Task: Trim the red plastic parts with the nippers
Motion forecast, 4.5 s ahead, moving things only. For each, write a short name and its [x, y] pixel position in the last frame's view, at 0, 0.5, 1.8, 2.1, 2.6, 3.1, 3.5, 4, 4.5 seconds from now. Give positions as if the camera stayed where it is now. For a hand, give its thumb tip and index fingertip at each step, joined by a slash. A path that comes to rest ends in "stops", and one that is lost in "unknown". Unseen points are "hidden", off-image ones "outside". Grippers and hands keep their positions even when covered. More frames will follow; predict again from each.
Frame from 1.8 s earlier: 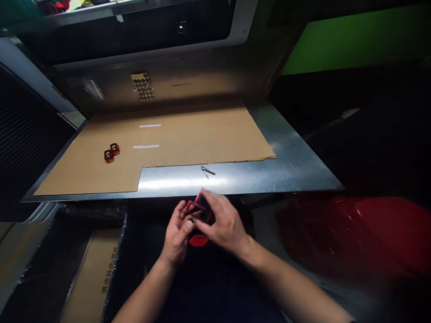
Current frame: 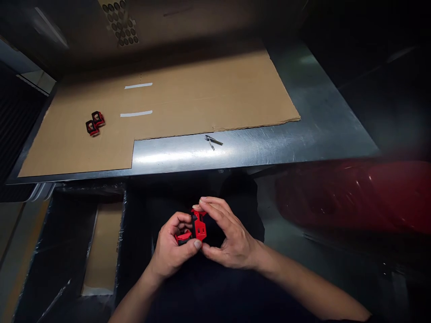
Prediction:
red and black plastic watch case: [182, 235] [180, 238] [181, 233] [181, 237] [181, 239] [181, 237] [182, 240] [182, 245] [185, 243]
left hand: [201, 241]/[193, 223] [193, 239]/[191, 222] [193, 234]/[192, 215] [193, 237]/[189, 210] [203, 253]/[189, 210] [200, 247]/[186, 209] [197, 242]/[187, 210] [195, 239]/[181, 223] [195, 239]/[178, 236]
right hand: [203, 242]/[200, 203] [212, 226]/[200, 233] [200, 242]/[199, 244] [199, 246]/[202, 250] [199, 248]/[201, 253] [199, 243]/[195, 248] [201, 246]/[191, 244] [208, 240]/[196, 227] [202, 245]/[194, 230]

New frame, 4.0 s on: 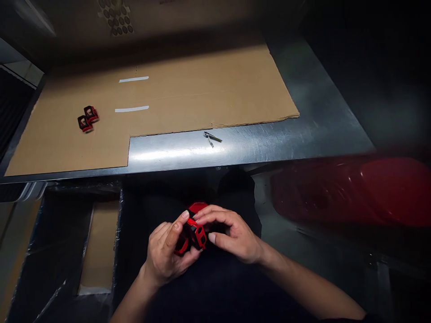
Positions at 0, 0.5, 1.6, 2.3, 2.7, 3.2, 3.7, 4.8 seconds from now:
red and black plastic watch case: [196, 234] [200, 233] [183, 219] [180, 220] [191, 235] [200, 241] stops
red and black plastic watch case: [182, 246] [184, 244] [176, 229] [170, 233] [178, 247] [184, 250] stops
small metal nippers: [212, 137] [212, 137] [212, 137] [213, 139] [213, 203] [216, 246] [213, 249] [214, 252]
left hand: [194, 238]/[181, 223] [194, 238]/[177, 236] [185, 235]/[185, 200] [181, 240]/[175, 202] [193, 252]/[183, 215] [200, 256]/[193, 217] [197, 255]/[191, 217] [196, 254]/[193, 214]
right hand: [208, 239]/[195, 226] [201, 244]/[194, 230] [188, 230]/[182, 227] [207, 146]/[214, 136] [216, 202]/[212, 193] [213, 258]/[213, 253] [209, 261]/[209, 255] [214, 258]/[207, 259]

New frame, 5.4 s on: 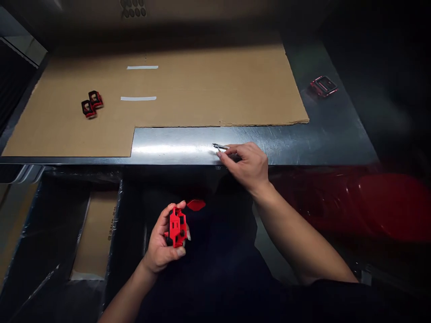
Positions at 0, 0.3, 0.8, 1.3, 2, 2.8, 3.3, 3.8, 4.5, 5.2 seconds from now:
red and black plastic watch case: [178, 226] [175, 226] [193, 231] [198, 224] [198, 226] [97, 195] hidden hidden hidden hidden
red and black plastic watch case: [167, 236] [165, 236] [180, 240] [186, 234] [186, 234] hidden hidden hidden [172, 204] [195, 225]
small metal nippers: [221, 148] [223, 138] stops
left hand: [183, 251]/[174, 205] [181, 252]/[173, 205] [196, 244]/[186, 208] [191, 232]/[187, 212] [200, 241]/[195, 206] [102, 193]/[99, 191] [135, 199]/[134, 199] [133, 196]/[134, 197] [162, 194]/[166, 188] [193, 245]/[191, 204]
right hand: [221, 153]/[224, 157] [222, 141]/[226, 142] [208, 227]/[200, 219] [199, 239]/[193, 224] [196, 225]/[198, 221] [193, 174]/[196, 172] unknown

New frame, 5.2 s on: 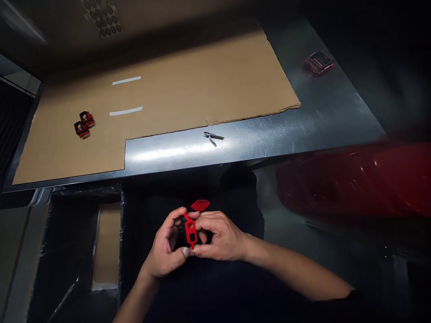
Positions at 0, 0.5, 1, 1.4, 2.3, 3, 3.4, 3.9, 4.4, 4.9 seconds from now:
red and black plastic watch case: [191, 231] [190, 234] [188, 238] [188, 240] [183, 227] [185, 235] [181, 228] [185, 228] [192, 235] [192, 236]
left hand: [189, 251]/[185, 209] [194, 255]/[184, 212] [194, 255]/[183, 217] [195, 252]/[184, 214] [195, 249]/[173, 205] [194, 245]/[177, 211] [190, 235]/[173, 210] [191, 233]/[172, 213] [194, 241]/[170, 231] [204, 258]/[171, 209]
right hand: [188, 251]/[198, 241] [191, 252]/[199, 244] [199, 257]/[194, 247] [198, 240]/[195, 245] [192, 249]/[190, 240] [196, 237]/[189, 236] [190, 242]/[186, 227] [186, 244]/[182, 219] [195, 236]/[186, 229] [195, 231]/[187, 233]

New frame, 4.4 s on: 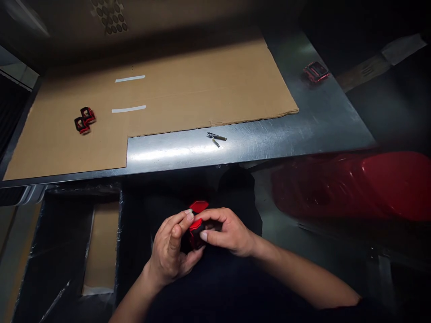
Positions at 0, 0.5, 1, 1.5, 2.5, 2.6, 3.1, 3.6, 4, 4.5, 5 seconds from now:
red and black plastic watch case: [197, 233] [197, 235] [194, 232] [180, 231] [182, 241] [188, 240] [196, 239] stops
small metal nippers: [216, 137] [216, 137] [216, 137] [216, 137] [211, 181] [206, 222] [211, 246] [211, 248] stops
left hand: [198, 240]/[178, 229] [209, 257]/[177, 207] [201, 242]/[183, 203] [186, 252]/[175, 210] [191, 265]/[174, 216] [198, 266]/[179, 216] [205, 276]/[188, 217] [204, 276]/[188, 218] [202, 276]/[186, 219] [203, 276]/[186, 220] [205, 271]/[188, 220]
right hand: [200, 235]/[191, 228] [200, 230]/[191, 232] [195, 229]/[192, 225] [209, 161]/[212, 151] [216, 181]/[212, 175] [215, 222]/[213, 214] [213, 267]/[214, 255] [212, 262]/[214, 258] [210, 260]/[212, 255] [210, 261]/[212, 257] [209, 261]/[209, 257]

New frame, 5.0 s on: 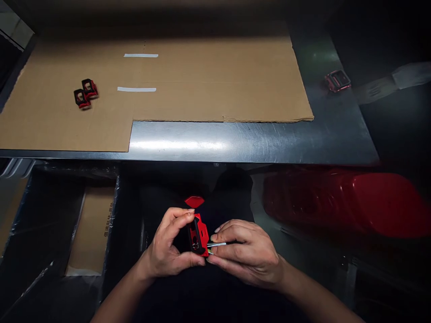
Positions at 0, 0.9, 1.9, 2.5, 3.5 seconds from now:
red and black plastic watch case: [199, 236] [173, 225] [180, 228] [199, 225] [193, 225]
small metal nippers: [215, 247] [208, 223] [221, 129] stops
left hand: [205, 267]/[193, 214] [182, 246]/[168, 206] [188, 251]/[171, 205] [197, 232]/[193, 205] [200, 242]/[173, 198]
right hand: [212, 258]/[212, 254] [214, 231]/[221, 222] [231, 133]/[234, 128] [199, 240]/[196, 223] [200, 223]/[191, 223]

